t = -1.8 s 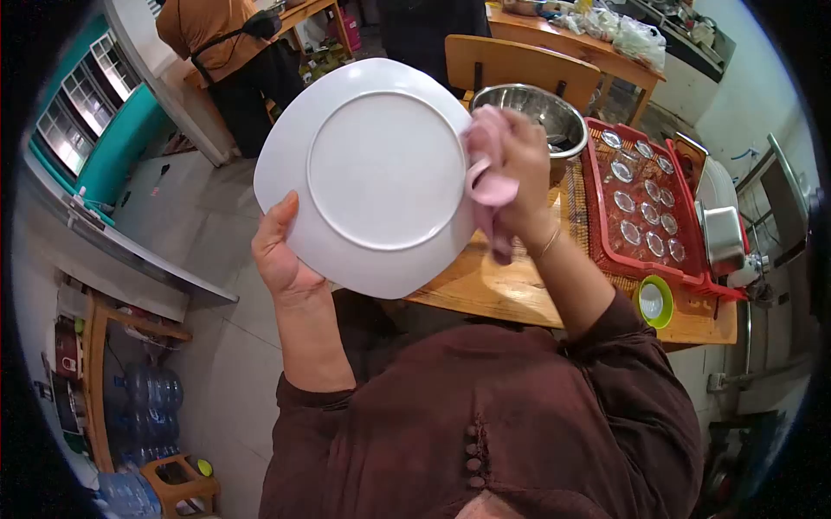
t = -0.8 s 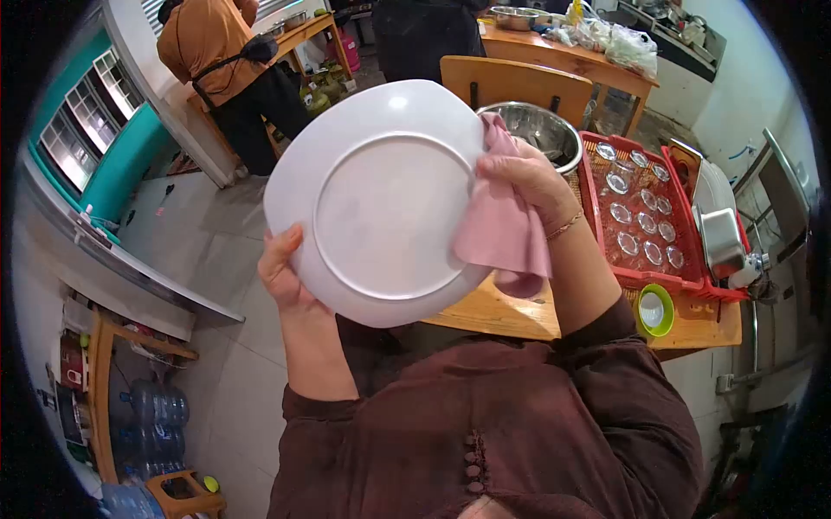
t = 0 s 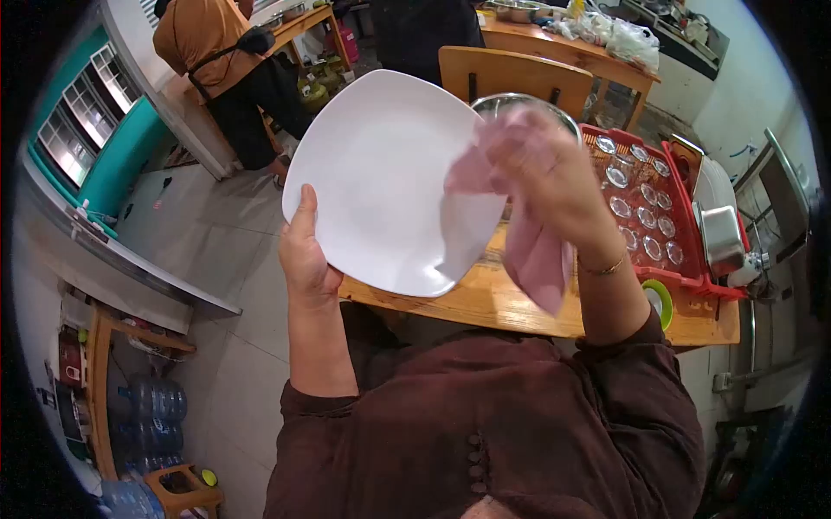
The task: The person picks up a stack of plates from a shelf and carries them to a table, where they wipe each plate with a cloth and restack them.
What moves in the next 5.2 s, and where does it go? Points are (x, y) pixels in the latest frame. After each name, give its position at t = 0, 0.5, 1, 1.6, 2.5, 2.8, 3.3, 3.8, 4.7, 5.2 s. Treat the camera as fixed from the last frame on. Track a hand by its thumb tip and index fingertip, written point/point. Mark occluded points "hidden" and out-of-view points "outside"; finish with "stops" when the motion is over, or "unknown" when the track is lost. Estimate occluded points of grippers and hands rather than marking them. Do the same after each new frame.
white square plate: (393, 184) (396, 178) (409, 213) (411, 228) (426, 209) (430, 183) (458, 203) (398, 194) (352, 169) (431, 233)
pink cloth: (522, 208) (396, 266) (472, 106) (451, 160) (453, 142) (486, 142) (454, 155) (509, 129) (475, 163) (353, 161)
left hand: (311, 183)/(340, 168) (300, 204)/(327, 187) (325, 202)/(347, 193) (348, 238)/(353, 220) (365, 232)/(366, 208) (373, 216)/(371, 190) (398, 221)/(397, 198) (339, 214)/(340, 199) (293, 194)/(306, 183) (346, 219)/(354, 204)
right hand: (492, 151)/(480, 141) (392, 292)/(356, 241) (488, 115)/(484, 79) (406, 91)/(411, 93) (443, 73)/(441, 75) (473, 60)/(480, 51) (346, 176)/(367, 150) (540, 65)/(522, 79) (451, 189)/(456, 172) (359, 192)/(344, 178)

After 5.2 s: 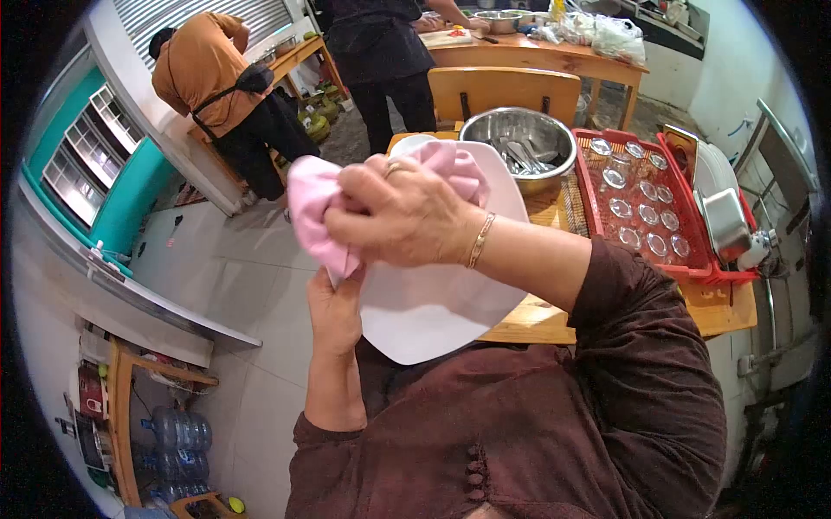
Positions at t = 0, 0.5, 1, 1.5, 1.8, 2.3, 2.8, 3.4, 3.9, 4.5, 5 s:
white square plate: (431, 259) (386, 232) (438, 262) (407, 228) (433, 240) (426, 195) (461, 252) (443, 240) (437, 239) (408, 237) (442, 238)
pink cloth: (351, 201) (460, 230) (485, 163) (480, 187) (444, 192) (457, 260) (496, 192) (472, 276) (464, 174) (522, 237) (546, 209)
left hand: (351, 254)/(357, 239) (328, 244)/(335, 229) (371, 244)/(389, 242) (334, 226)/(353, 221) (368, 242)/(381, 239) (350, 219)/(365, 209) (380, 203)/(416, 212) (374, 219)/(388, 221) (376, 228)/(387, 222) (333, 227)/(341, 221) (349, 231)/(359, 215)
right hand: (360, 228)/(344, 218) (442, 256)/(443, 230) (440, 188)/(441, 153) (479, 208)/(481, 187) (435, 217)/(434, 208) (422, 310)/(413, 289) (438, 194)/(445, 164) (461, 335)/(450, 317) (442, 203)/(443, 188) (508, 220)/(502, 205) (549, 151)/(488, 157)

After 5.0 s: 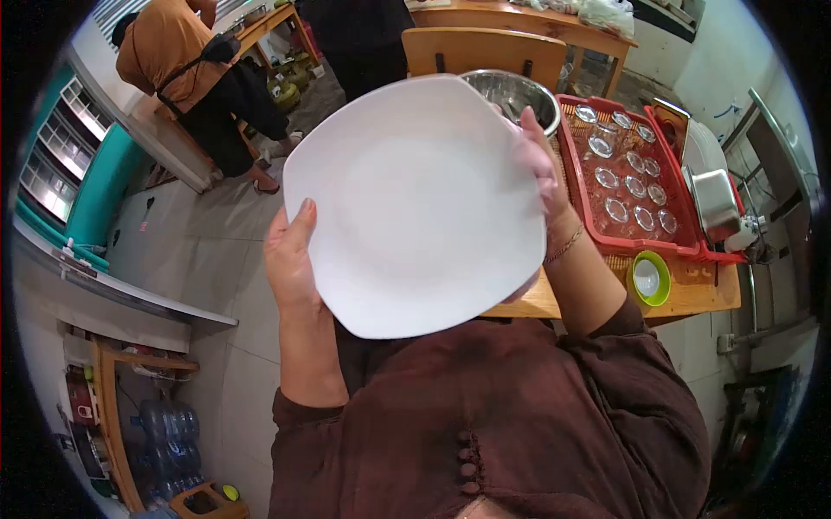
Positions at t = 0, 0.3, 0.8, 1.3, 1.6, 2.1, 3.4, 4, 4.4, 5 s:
white square plate: (413, 208) (420, 165) (453, 208) (442, 212) (433, 193) (524, 284) (512, 223) (512, 223) (516, 224) (492, 230)
pink cloth: (532, 175) (493, 267) (587, 279) (508, 216) (561, 282) (600, 335) (559, 306) (584, 313) (593, 297) (526, 210)
white square plate: hidden hidden hidden hidden hidden (397, 187) (382, 185) (371, 184) stops
stack of white square plates: hidden hidden (348, 189) (348, 189) (348, 189) (348, 189) (386, 193) (375, 194) stops
left hand: (309, 203)/(321, 185) (327, 183)/(336, 169) (380, 211)/(376, 193) (382, 221)/(380, 204) (358, 189)/(354, 171) (488, 261)/(478, 256) (365, 224)/(380, 228) (429, 256)/(427, 265) (472, 253)/(462, 245) (329, 194)/(304, 190)
right hand: (537, 111)/(466, 116) (490, 195)/(475, 211) (601, 247)/(581, 253) (505, 227)/(500, 195) (553, 256)/(545, 257) (590, 309)/(581, 310) (568, 269)/(557, 275) (574, 281)/(569, 284) (603, 261)/(588, 264) (568, 155)/(540, 152)

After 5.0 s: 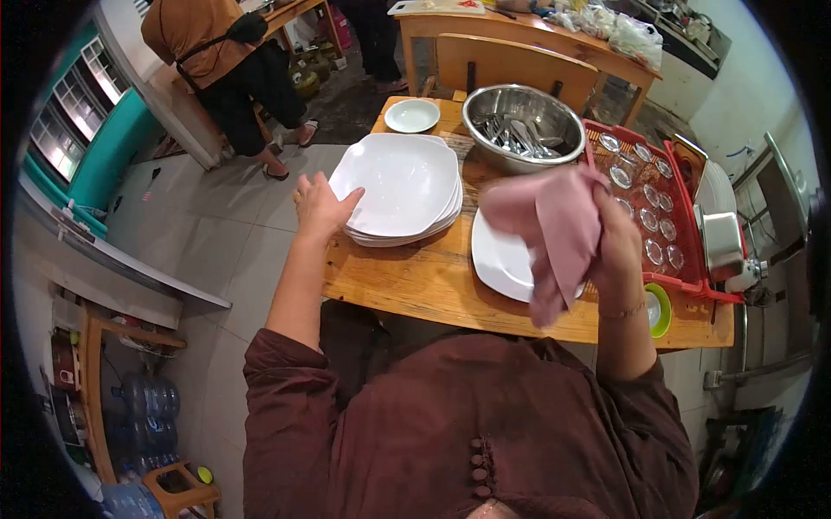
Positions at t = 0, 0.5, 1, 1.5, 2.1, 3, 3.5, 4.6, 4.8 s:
pink cloth: (552, 234) (376, 185) (392, 180) (392, 187) (374, 129) (415, 211) (407, 208) (391, 173) (363, 181)
white square plate: (395, 184) (395, 184) (395, 184) (395, 184) (395, 184) (395, 184) (390, 180) (383, 164) (358, 177)
left hand: (349, 190)/(322, 182) (331, 175)/(331, 176) (380, 201)/(378, 188) (352, 174)/(350, 160) (274, 128)/(282, 126) (380, 158)/(354, 134) (412, 197)/(366, 167) (310, 236)/(363, 217) (288, 207)/(312, 187)
right hand: (599, 186)/(571, 178) (407, 190)/(390, 171) (425, 162)/(431, 162) (417, 151)/(419, 149) (464, 13)/(457, 18) (434, 141)/(440, 121) (431, 157)/(450, 139) (458, 150)/(453, 150) (436, 169)/(432, 165)

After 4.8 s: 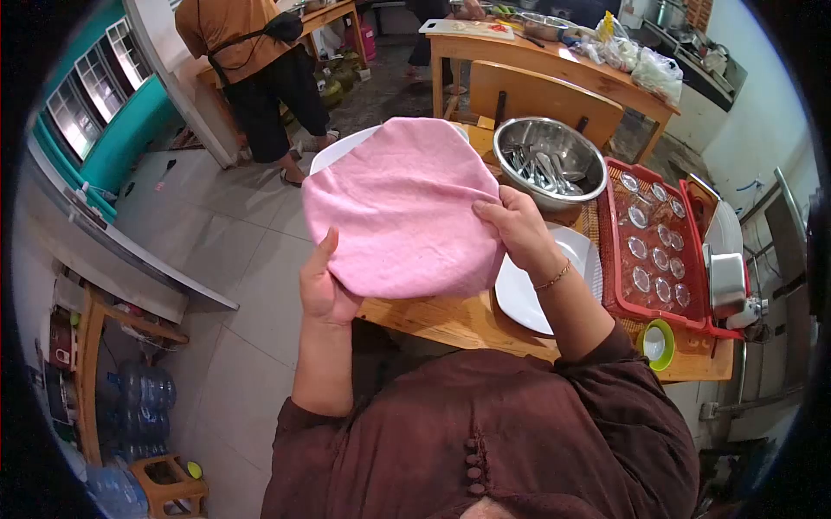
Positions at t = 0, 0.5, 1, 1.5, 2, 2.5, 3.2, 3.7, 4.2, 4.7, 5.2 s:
pink cloth: (405, 210) (393, 215) (391, 244) (382, 254) (389, 255) (464, 263) (441, 253) (436, 248) (433, 260) (396, 246) (414, 267)
white square plate: (405, 208) (418, 208) (397, 217) (382, 218) (400, 214) (466, 245) (471, 251) (474, 242) (473, 238) (412, 185) (429, 217)
left hand: (331, 229)/(352, 210) (359, 232)/(361, 209) (362, 239)/(362, 220) (350, 253)/(350, 234) (368, 250)/(364, 228) (430, 269)/(421, 244) (424, 289)/(426, 261) (430, 282)/(427, 249) (416, 284)/(414, 259) (365, 228)/(360, 210) (368, 244)/(371, 229)
right hand: (475, 204)/(470, 199) (398, 204)/(418, 142) (448, 220)/(451, 177) (455, 245)/(439, 219) (442, 232)/(461, 188) (497, 180)/(507, 162) (414, 236)/(414, 187) (402, 212)/(396, 162) (415, 179)/(403, 122) (425, 232)/(432, 183) (418, 231)/(424, 183)

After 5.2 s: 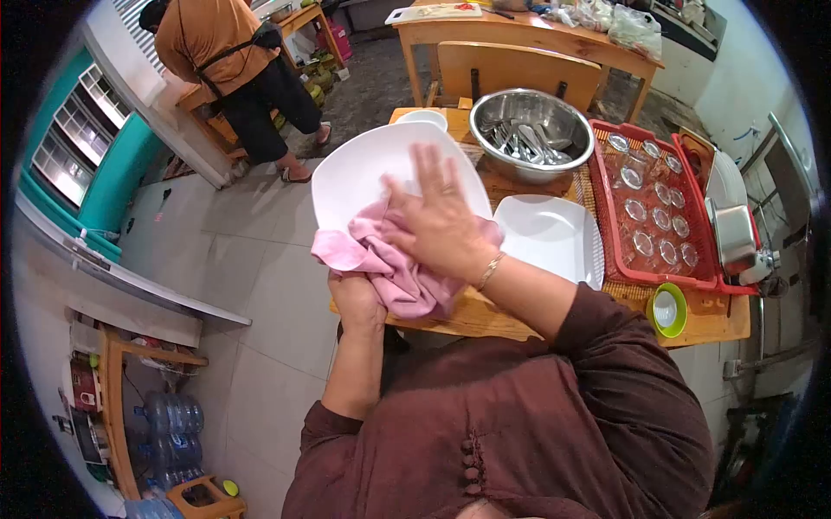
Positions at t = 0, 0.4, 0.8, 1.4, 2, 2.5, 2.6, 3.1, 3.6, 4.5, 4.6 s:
pink cloth: (396, 262) (401, 222) (393, 214) (362, 233) (397, 247) (372, 270) (351, 272) (338, 257) (309, 290) (379, 236) (383, 231)
white square plate: (400, 210) (378, 183) (381, 185) (365, 186) (362, 168) (380, 172) (381, 175) (386, 242) (496, 184) (471, 226) (465, 230)
left hand: (348, 246)/(351, 230) (356, 243)/(354, 228) (343, 237)/(344, 219) (332, 238)/(342, 228) (347, 245)/(332, 227) (268, 221)/(277, 207) (294, 235)/(295, 221) (294, 177)/(235, 186) (179, 222)/(222, 191) (383, 162)/(294, 140) (400, 172)/(316, 150)
right hand: (393, 226)/(391, 176) (421, 224)/(436, 176) (360, 264)/(341, 221) (374, 280)/(359, 239) (461, 180)/(455, 179) (448, 163)/(437, 159) (446, 171)/(436, 161) (432, 253)/(424, 243) (523, 178)/(502, 185) (455, 266)/(430, 309) (455, 267)/(430, 312)

